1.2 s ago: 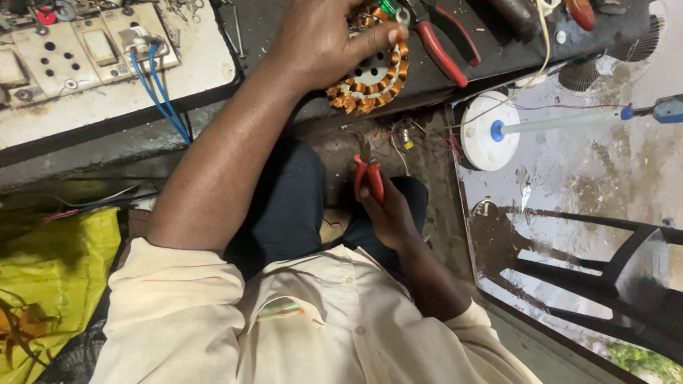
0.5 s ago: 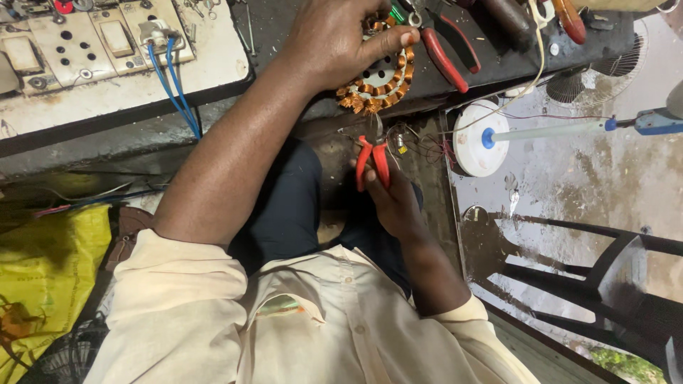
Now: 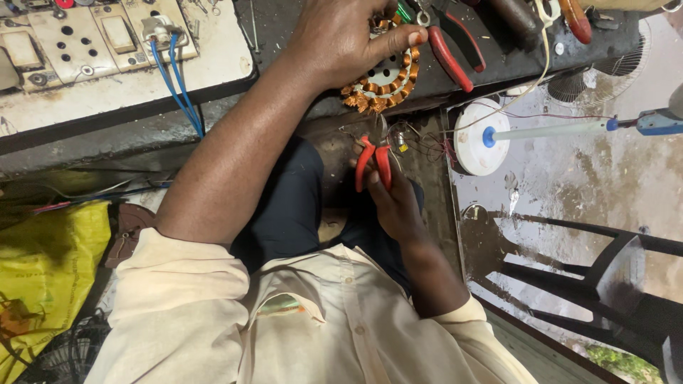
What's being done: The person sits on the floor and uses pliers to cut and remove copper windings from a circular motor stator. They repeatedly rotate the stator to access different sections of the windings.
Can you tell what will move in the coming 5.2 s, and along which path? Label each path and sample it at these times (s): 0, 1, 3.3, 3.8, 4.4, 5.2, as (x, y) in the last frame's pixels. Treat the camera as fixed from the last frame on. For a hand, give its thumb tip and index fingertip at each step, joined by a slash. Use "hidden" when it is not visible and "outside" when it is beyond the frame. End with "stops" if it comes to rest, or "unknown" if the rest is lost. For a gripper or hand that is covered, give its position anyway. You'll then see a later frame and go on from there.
circular motor stator with copper windings: (382, 74) (381, 74) hidden hidden (372, 72) (369, 55)
red-handled cutting pliers: (376, 151) (381, 149) (372, 156) (362, 148) (358, 141) (350, 133)
right hand: (372, 172)/(370, 146) (390, 174)/(371, 154) (371, 181)/(351, 173) (336, 178)/(339, 160) (333, 164)/(334, 151) (330, 160)/(328, 148)

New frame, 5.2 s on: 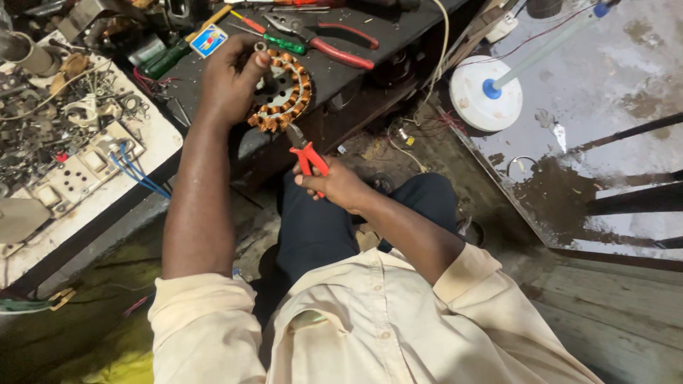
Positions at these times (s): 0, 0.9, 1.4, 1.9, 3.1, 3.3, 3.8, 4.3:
circular motor stator with copper windings: (276, 92) hidden hidden (284, 83) (283, 78) (280, 81) (285, 89) (289, 96)
red-handled cutting pliers: (305, 154) (303, 148) (313, 156) (323, 156) (320, 149) (321, 152) (317, 148) (307, 146)
right hand: (298, 182)/(296, 174) (290, 169)/(295, 178) (310, 187)/(308, 182) (319, 182)/(312, 171) (311, 172)/(307, 161) (317, 176)/(311, 164) (310, 171)/(307, 162) (298, 165)/(299, 165)

